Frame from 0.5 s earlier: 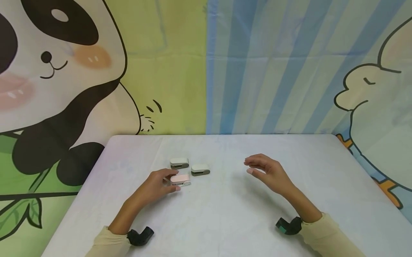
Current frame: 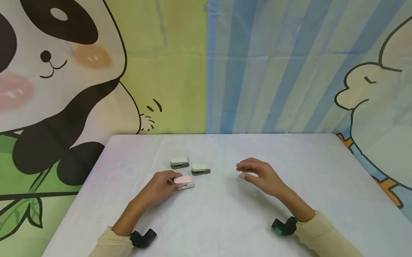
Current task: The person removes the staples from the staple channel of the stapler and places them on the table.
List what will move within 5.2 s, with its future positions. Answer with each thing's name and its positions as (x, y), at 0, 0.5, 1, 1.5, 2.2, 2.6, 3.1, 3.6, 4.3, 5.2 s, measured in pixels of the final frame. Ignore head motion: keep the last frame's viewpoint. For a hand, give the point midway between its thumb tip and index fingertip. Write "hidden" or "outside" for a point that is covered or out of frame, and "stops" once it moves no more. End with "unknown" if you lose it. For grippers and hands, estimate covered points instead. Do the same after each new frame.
pink mini stapler: (184, 182) (200, 184) (213, 193) (217, 196) (216, 201) (213, 201) (209, 202) (208, 202) (216, 201) (221, 203)
left hand: (180, 183) (195, 185) (209, 193) (213, 197) (209, 205) stops
right hand: (238, 173) (230, 181) (222, 192) (222, 197) (221, 202) (206, 202) (202, 206) (204, 205) (215, 199) (236, 201)

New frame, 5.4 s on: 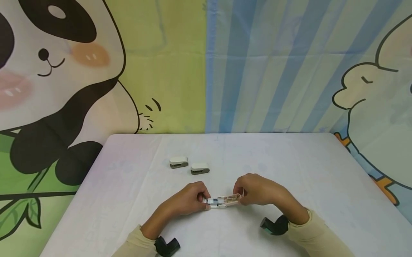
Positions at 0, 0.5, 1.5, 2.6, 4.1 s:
pink mini stapler: (221, 202) (217, 203) (213, 204) (210, 203) (222, 201)
right hand: (237, 201) (219, 193) (216, 204) (209, 201) (229, 158)

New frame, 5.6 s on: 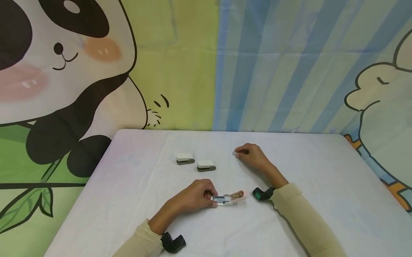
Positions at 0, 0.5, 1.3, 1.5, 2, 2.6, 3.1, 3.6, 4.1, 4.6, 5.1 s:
pink mini stapler: (227, 199) (224, 202) (223, 204) (224, 203) (235, 193) (260, 171) (269, 163) (270, 162) (269, 161) (265, 161) (265, 161)
left hand: (215, 203) (215, 204) (215, 203) (217, 202) (231, 189) (250, 170) (258, 164) (257, 164) (253, 163) (233, 155) (212, 154)
right hand: (235, 153) (229, 159) (238, 198) (240, 196) (253, 182) (274, 163) (281, 156) (282, 158) (281, 154) (269, 152) (239, 156)

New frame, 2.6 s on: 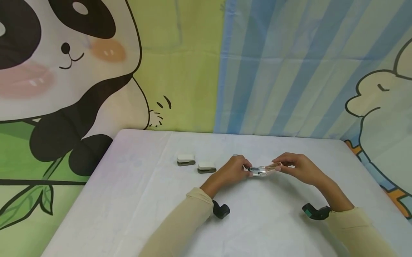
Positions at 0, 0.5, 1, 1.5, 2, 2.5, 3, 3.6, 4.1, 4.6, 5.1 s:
pink mini stapler: (263, 170) (272, 163) (273, 163) (272, 162) (267, 160) stops
white and gray mini stapler: (206, 168) (206, 168) (206, 168) (206, 168) (206, 168) (206, 168) (206, 168) (207, 167) (207, 168) (208, 173) (212, 182)
left hand: (251, 172) (259, 167) (258, 167) (254, 166) (234, 157) (213, 156) (202, 162) (202, 166) (204, 169) (203, 176) (207, 186)
right hand: (275, 166) (282, 159) (282, 161) (282, 157) (270, 155) (240, 158) (216, 163) (213, 167) (210, 169) (211, 175) (215, 185)

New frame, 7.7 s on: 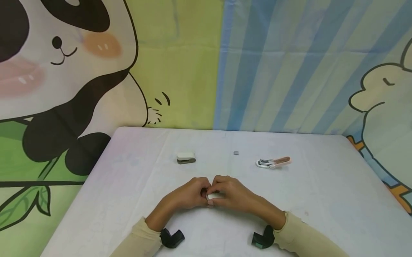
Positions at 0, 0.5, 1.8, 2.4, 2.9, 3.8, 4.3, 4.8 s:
white and gray mini stapler: (214, 198) (219, 197) (223, 197) (226, 198) (220, 199) (215, 199) stops
right hand: (206, 200) (216, 195) (234, 193) (239, 196) (217, 195) (216, 202) (213, 200) (211, 199)

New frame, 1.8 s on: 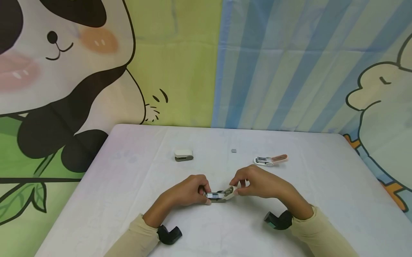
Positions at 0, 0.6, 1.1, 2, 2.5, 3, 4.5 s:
white and gray mini stapler: (221, 195) (223, 195) (218, 197) (212, 197) stops
right hand: (231, 190) (236, 194) (215, 193) (213, 200) (210, 197) stops

